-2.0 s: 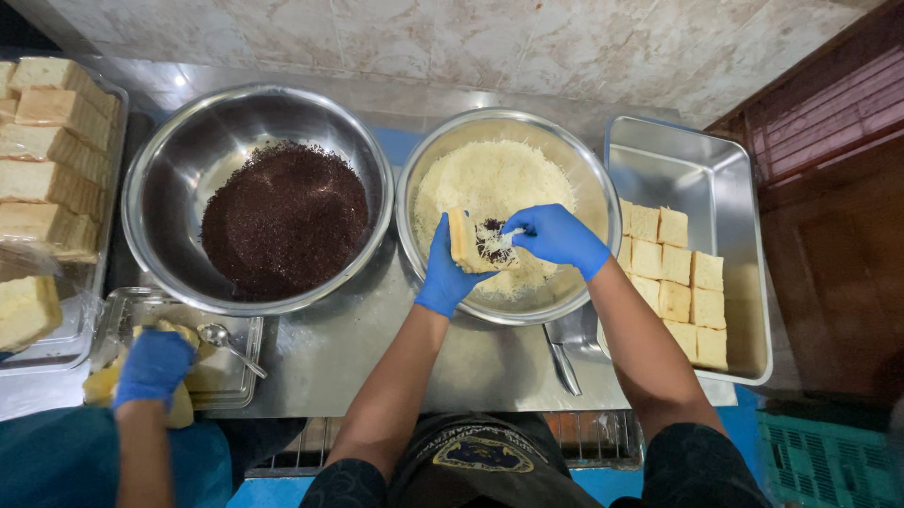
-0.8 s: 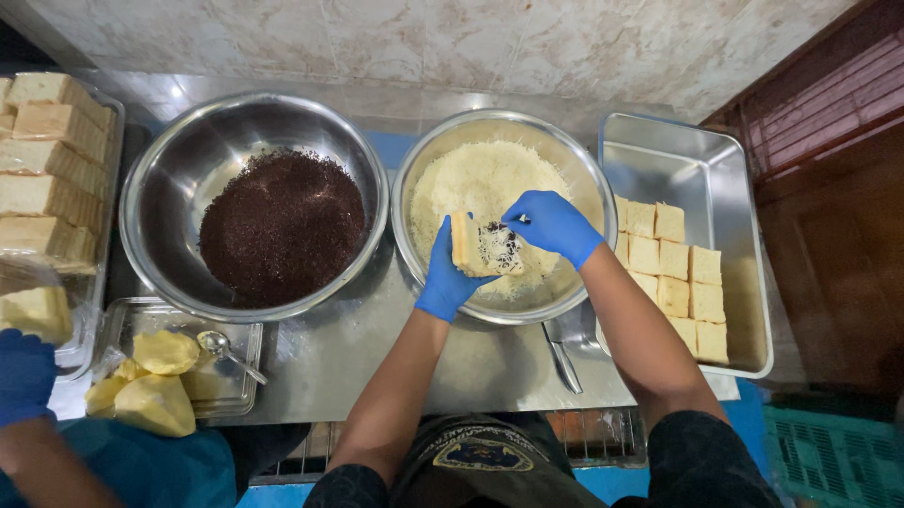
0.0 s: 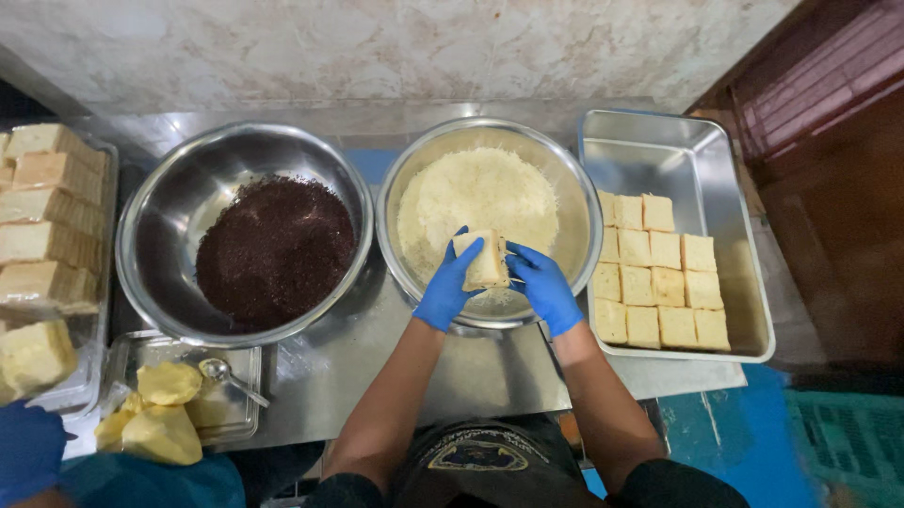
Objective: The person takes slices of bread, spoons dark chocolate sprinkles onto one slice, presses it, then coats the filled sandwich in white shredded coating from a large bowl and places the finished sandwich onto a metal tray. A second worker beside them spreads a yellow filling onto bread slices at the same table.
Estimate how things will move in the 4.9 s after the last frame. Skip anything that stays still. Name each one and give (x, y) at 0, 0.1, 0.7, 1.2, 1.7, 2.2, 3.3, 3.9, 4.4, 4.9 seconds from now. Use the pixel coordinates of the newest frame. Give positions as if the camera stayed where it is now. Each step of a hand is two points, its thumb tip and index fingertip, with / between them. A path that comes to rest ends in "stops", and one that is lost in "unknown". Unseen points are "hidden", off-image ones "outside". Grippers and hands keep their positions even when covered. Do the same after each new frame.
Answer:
folded white bread sandwich: (482, 260) (487, 261) (627, 241) (681, 217) (669, 226) (684, 218) stops
folded white bread sandwich: (37, 356) (37, 356) (37, 356) (37, 356) (37, 356) (37, 356) (306, 329) (257, 366) (264, 296) (278, 270)
left hand: (476, 247)/(466, 228) (487, 251)/(468, 227) (584, 233)/(568, 212) (523, 253)/(507, 233) (508, 256)/(489, 236) (384, 293)/(391, 277) (285, 314)/(322, 285) (247, 361)/(271, 324) (235, 293)/(269, 265) (250, 255)/(294, 231)
right hand: (512, 258)/(506, 244) (513, 258)/(508, 243) (629, 243)/(629, 232) (664, 214)/(662, 209) (648, 214)/(655, 215) (651, 162)/(664, 149) (354, 280)/(349, 271) (345, 294)/(333, 281) (341, 271)/(335, 269) (313, 253)/(303, 247)

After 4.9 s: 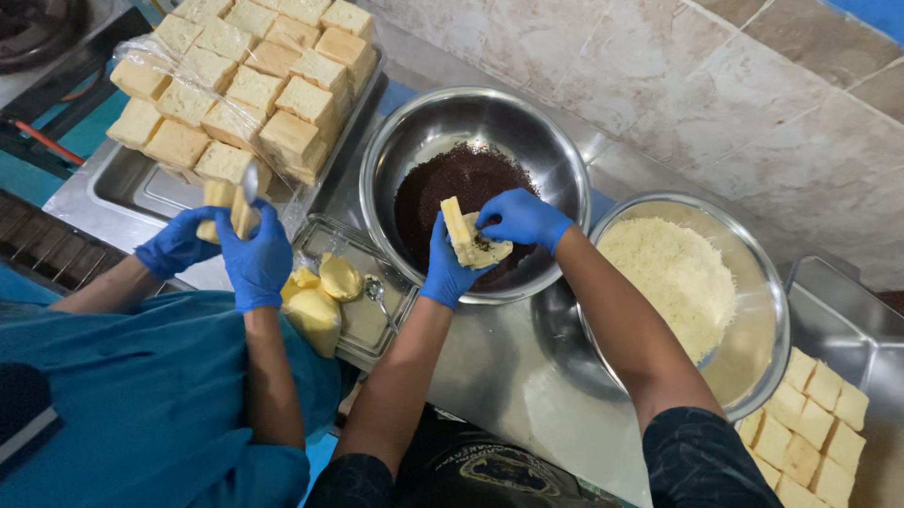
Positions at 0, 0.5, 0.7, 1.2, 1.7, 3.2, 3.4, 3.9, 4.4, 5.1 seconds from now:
folded white bread sandwich: (472, 237) (471, 237) (472, 235) (447, 228) (453, 231) (513, 245) (554, 259) (603, 283) (624, 296) (651, 308)
left hand: (440, 207)/(485, 207) (440, 203)/(480, 206) (442, 201)/(479, 204) (410, 197)/(452, 197) (418, 201)/(456, 200) (475, 223)/(494, 214) (520, 250)/(527, 231) (566, 261)/(585, 252) (581, 253)/(614, 257) (615, 265)/(649, 283)
right hand: (489, 234)/(481, 224) (488, 224)/(479, 220) (487, 220)/(472, 218) (480, 274)/(473, 255) (489, 240)/(483, 232) (590, 353)/(616, 353) (598, 346)/(609, 346) (595, 351)/(610, 349) (625, 340)/(629, 338) (641, 317)/(640, 303)

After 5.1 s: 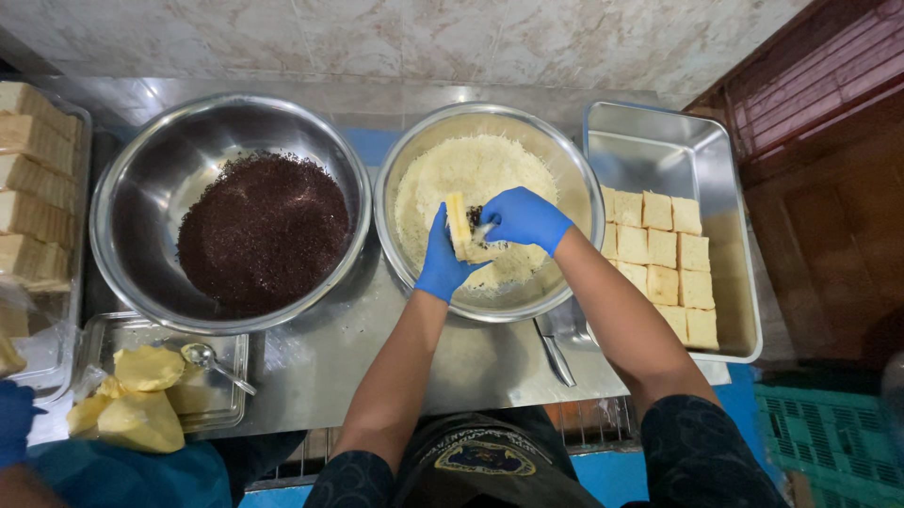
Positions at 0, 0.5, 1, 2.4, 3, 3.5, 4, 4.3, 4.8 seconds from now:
folded white bread sandwich: (468, 230) (475, 230) (475, 229) (586, 174) (599, 165) stops
folded white bread sandwich: (8, 356) (8, 356) (8, 356) (8, 356) (8, 356) (191, 313) (232, 303) (237, 301) (262, 274)
left hand: (440, 202)/(481, 202) (444, 202)/(480, 201) (449, 206)/(472, 200) (289, 334)/(294, 313) (127, 390)/(145, 343) (141, 343)/(150, 309) (194, 308)/(212, 269) (197, 305)/(208, 271) (213, 276)/(231, 249)
right hand: (491, 236)/(487, 223) (495, 215)/(488, 204) (522, 218)/(513, 210) (564, 179)/(582, 189) (476, 183)/(468, 167) (333, 262)/(323, 247) (319, 293)/(307, 280) (317, 295)/(309, 287) (312, 237)/(307, 235)

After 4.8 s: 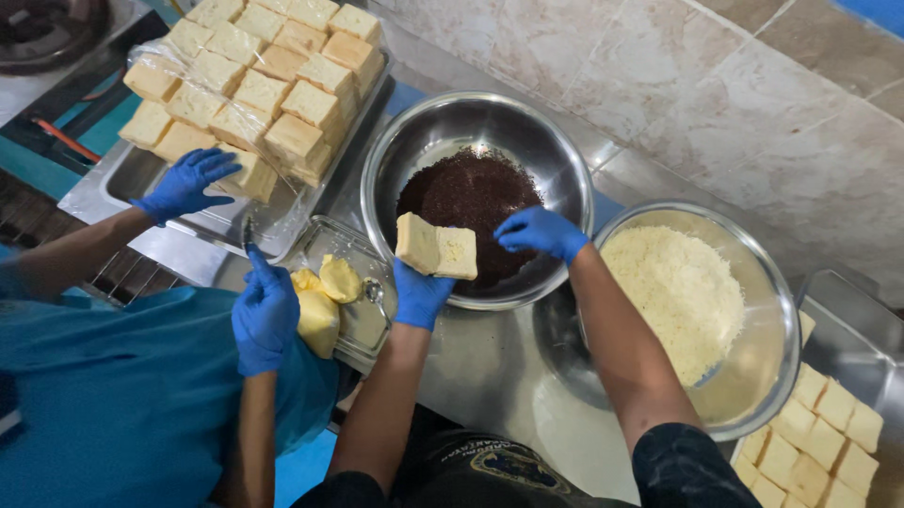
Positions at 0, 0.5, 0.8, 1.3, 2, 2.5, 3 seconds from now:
folded white bread sandwich: (435, 248) (467, 242) (465, 239) (467, 236) (470, 234) (470, 231) (459, 232)
left hand: (405, 231)/(431, 218) (437, 223)/(462, 209) (435, 222)/(462, 210) (438, 219)/(463, 206) (440, 214)/(467, 203) (441, 213)/(467, 202) (429, 218)/(454, 203)
right hand: (496, 243)/(489, 238) (480, 240)/(472, 229) (490, 233)/(484, 225) (492, 218)/(483, 212) (493, 223)/(480, 220) (490, 229)/(477, 223) (540, 216)/(539, 202)

